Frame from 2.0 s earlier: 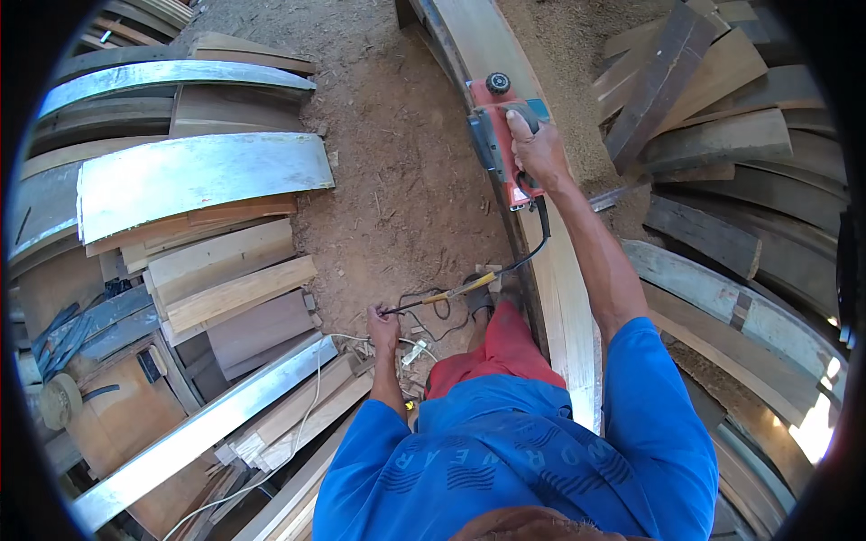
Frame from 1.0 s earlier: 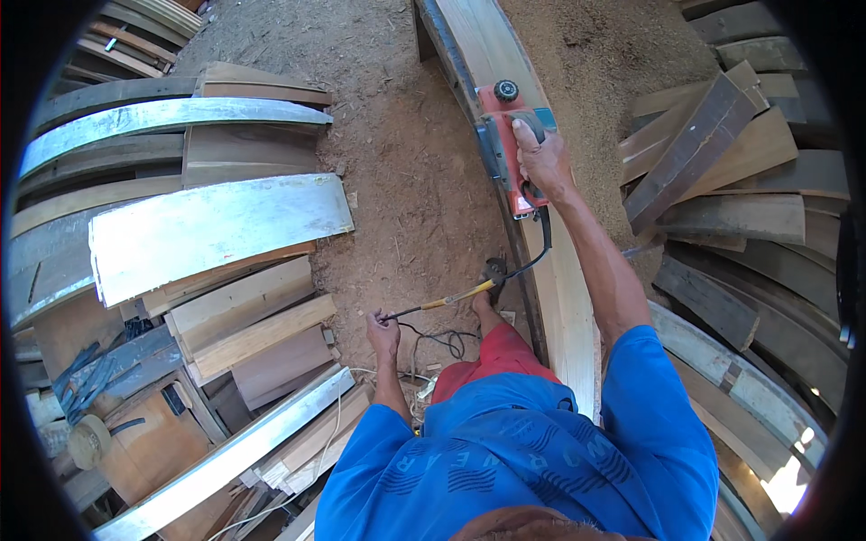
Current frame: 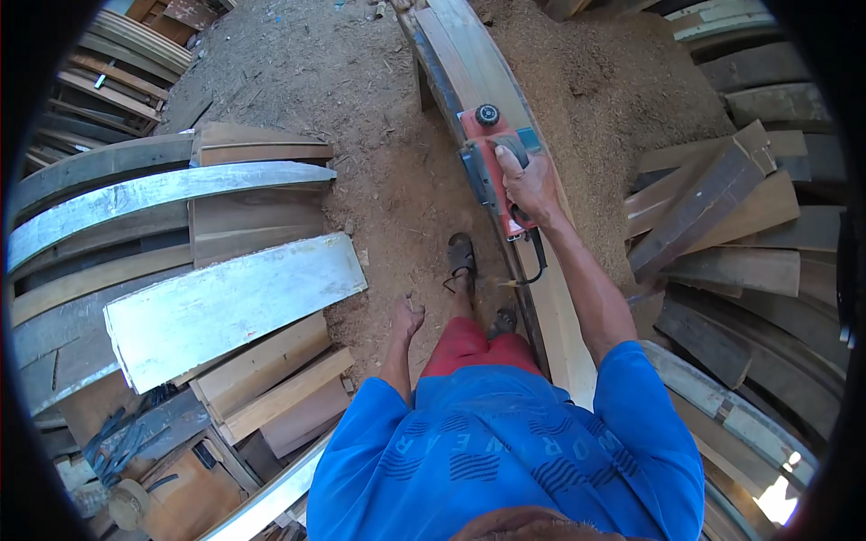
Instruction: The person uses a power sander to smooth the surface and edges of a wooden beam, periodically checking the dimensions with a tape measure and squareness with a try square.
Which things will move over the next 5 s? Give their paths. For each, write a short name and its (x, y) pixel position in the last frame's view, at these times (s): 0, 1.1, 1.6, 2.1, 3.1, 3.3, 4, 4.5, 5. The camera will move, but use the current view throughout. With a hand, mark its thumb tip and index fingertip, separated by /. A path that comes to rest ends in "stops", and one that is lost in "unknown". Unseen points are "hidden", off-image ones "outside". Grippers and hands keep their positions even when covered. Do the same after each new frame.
red electric planer with cord: (498, 168) (467, 65) (444, 25) (457, 3) (589, 423) (556, 477) (498, 481) (512, 509) (535, 538)
long pale notched wooden beam: (552, 295) (550, 280) (541, 257) (540, 245) (557, 403) stops
left hand: (419, 306)/(405, 293) (454, 133)/(464, 141) (451, 136)/(455, 151) (455, 138)/(460, 155) (510, 331)/(542, 318) (530, 392)/(559, 393) (550, 445)/(567, 452) (575, 454)/(598, 446) (579, 436)/(596, 434)
right hand: (497, 150)/(503, 164) (464, 47)/(475, 73) (438, 2)/(449, 25) outside (596, 431)/(577, 429) (559, 485)/(548, 477) (497, 496)/(493, 483) (512, 517)/(505, 509) outside/(530, 537)

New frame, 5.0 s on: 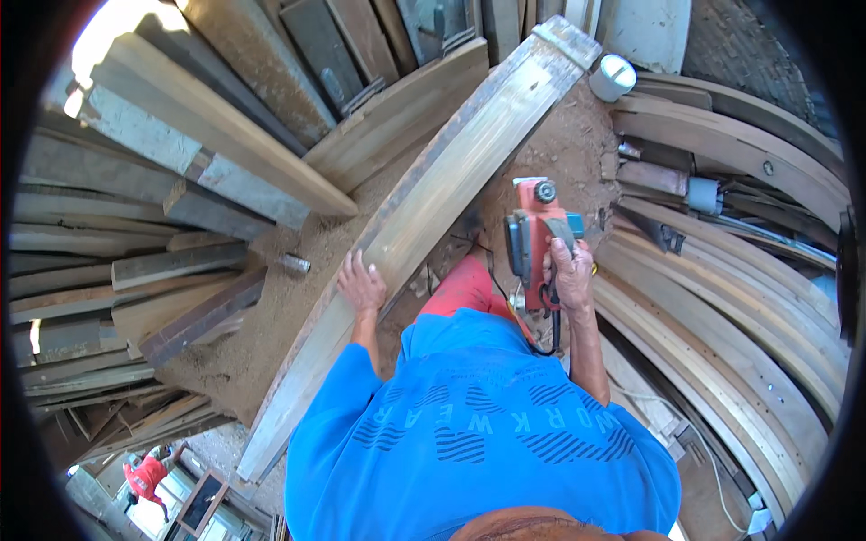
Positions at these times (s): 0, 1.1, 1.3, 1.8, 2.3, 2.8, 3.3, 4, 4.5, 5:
red electric planer with cord: (541, 241) (543, 39) (526, 42) (504, 102) (484, 102) (470, 137) (483, 183) (449, 216) (427, 238) (411, 257)
long pale notched wooden beam: (413, 223) (413, 223) (413, 223) (401, 258) (397, 269) (402, 289) stops
left hand: (372, 269)/(357, 253) (488, 144)/(465, 150) (480, 193)/(474, 224) (480, 173)/(483, 195) (482, 168)/(483, 190) (508, 165)/(511, 177) (573, 127)/(566, 124) (569, 186)/(563, 191) (560, 195)/(556, 198) (554, 201)/(551, 205)
right hand: (556, 239)/(547, 246) (537, 27)/(555, 39) (520, 28)/(539, 37) (497, 70)/(502, 87) (479, 72)/(483, 86) (466, 111)/(471, 122) (479, 172)/(491, 163) (456, 209)/(458, 200) (431, 236)/(431, 224) (412, 257)/(414, 242)

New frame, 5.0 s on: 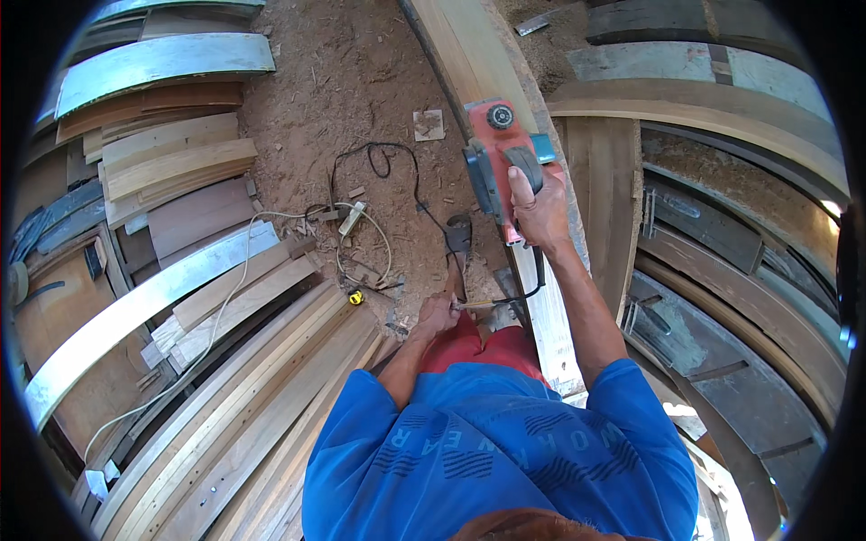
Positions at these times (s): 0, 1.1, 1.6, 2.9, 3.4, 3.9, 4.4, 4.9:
red electric planer with cord: (505, 166) (470, 93) (495, 27) (585, 283) (615, 354) (590, 373) (578, 344) (576, 340)
long pale notched wooden beam: (474, 68) (474, 68) (474, 68) (474, 68) (526, 182) (501, 199) (492, 232) (501, 189)
left hand: (453, 311)/(450, 304) (442, 287)/(441, 282) (442, 195)/(419, 183) (514, 308)/(510, 271) (559, 303)/(561, 283) (524, 322)/(508, 309) (509, 354)/(487, 344) (522, 349)/(491, 331)
right hand: (510, 171)/(515, 177) (467, 67)/(480, 97) outside (627, 314)/(606, 301) (639, 374)/(622, 375) (604, 384)/(597, 387) (588, 367)/(580, 375) (583, 362)/(583, 363)

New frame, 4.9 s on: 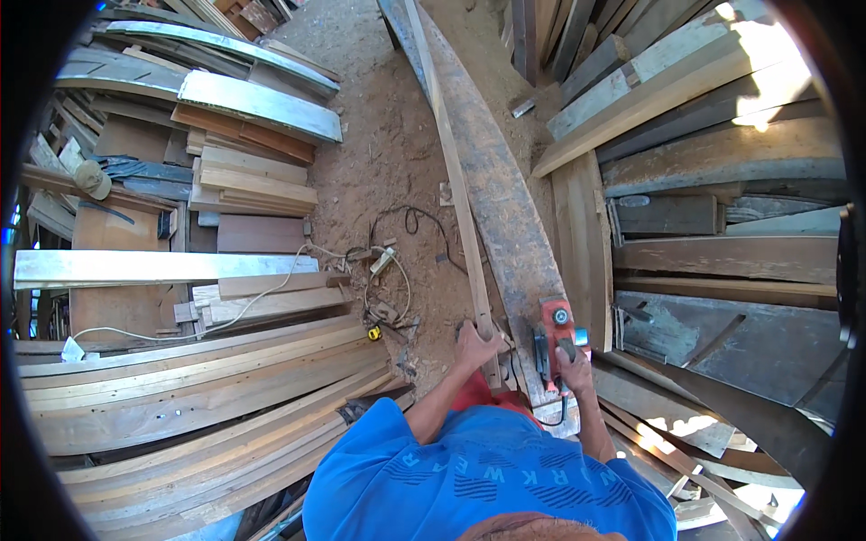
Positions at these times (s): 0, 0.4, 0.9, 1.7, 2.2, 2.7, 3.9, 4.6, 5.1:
long pale notched wooden beam: (455, 169) (453, 156) (452, 169) (435, 156) (426, 100) (414, 96) (343, 170) (392, 227) (410, 228)
left hand: (499, 337)/(473, 324) (505, 347)/(490, 329) (503, 349)/(496, 332) (432, 337)/(484, 326) (217, 332)/(273, 297) (202, 324)/(253, 298) (201, 299)/(292, 273) (361, 326)/(431, 320) (393, 337)/(461, 335)
right hand: (559, 348)/(563, 356) (496, 380)/(513, 362) (485, 380)/(497, 371) (441, 448)/(483, 396) (269, 494)/(275, 476) (251, 488)/(236, 484) (278, 479)/(217, 468) (579, 351)/(600, 342) (566, 370)/(588, 361)

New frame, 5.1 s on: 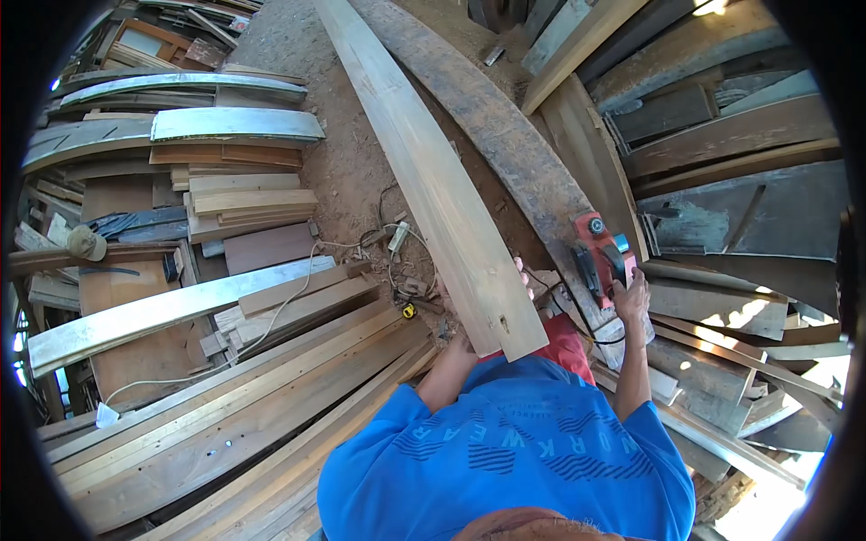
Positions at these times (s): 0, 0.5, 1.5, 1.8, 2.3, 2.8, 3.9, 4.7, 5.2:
long pale notched wooden beam: (426, 176) (445, 172) (478, 146) (483, 148) (489, 160) (487, 160) (524, 181) (519, 148) (577, 205)
left hand: (443, 276)/(512, 256) (460, 265)/(497, 250) (532, 211)/(521, 203) (532, 210)/(521, 203) (543, 230)/(528, 216) (550, 246)/(539, 239) (480, 337)/(478, 339) (441, 333)/(433, 334) (415, 315)/(405, 314)
right hand: (617, 283)/(634, 270) (550, 306)/(564, 277) (558, 291)/(567, 275) (560, 304)/(576, 292) (576, 324)/(587, 318) (573, 329)/(575, 331) (559, 270)/(571, 242) (574, 259)/(599, 235) (610, 256)/(630, 250)

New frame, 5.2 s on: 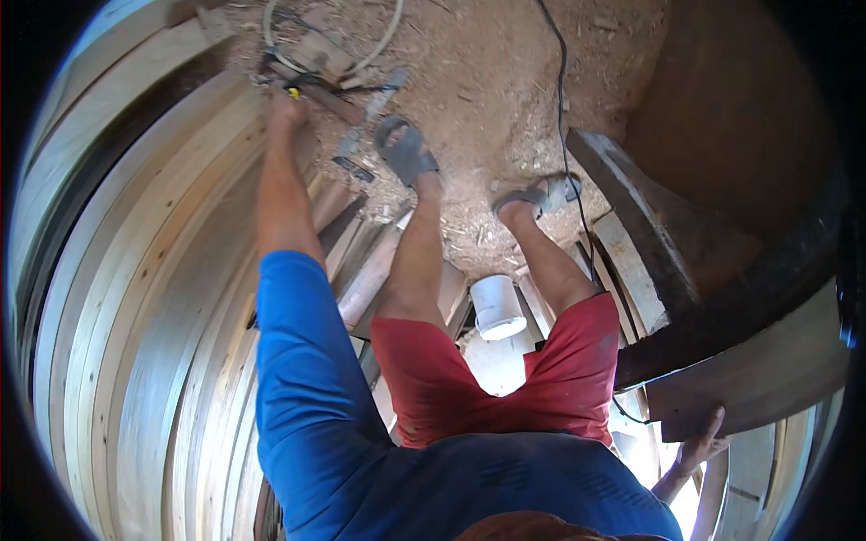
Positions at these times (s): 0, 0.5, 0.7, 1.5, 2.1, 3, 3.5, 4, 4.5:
long pale notched wooden beam: (771, 379) (771, 382) (770, 378) (821, 311) hidden hidden hidden hidden hidden
yellow and black tape measure: (292, 93) (334, 98) (370, 184) hidden hidden (653, 404) (671, 476) (677, 540) (701, 469)
metal try square: (357, 138) (357, 138) (373, 146) (394, 171) (567, 491) (750, 459) (812, 312) (813, 345) (813, 345)
left hand: (313, 98)/(293, 90) (353, 109)/(347, 113) (370, 139)/(359, 143) (395, 185)/(382, 188) (557, 419)/(527, 405) (703, 385)/(677, 343) (682, 485)/(680, 468) (668, 518)/(679, 510) (698, 353)/(693, 307)
right hand: (718, 414)/(724, 405) (719, 421)/(719, 417) (720, 421)/(720, 416) (717, 398)/(731, 383) (668, 432)/(728, 423) (708, 445)/(713, 426) (744, 313)/(754, 291) (681, 470)/(686, 449) (709, 460)/(715, 440)

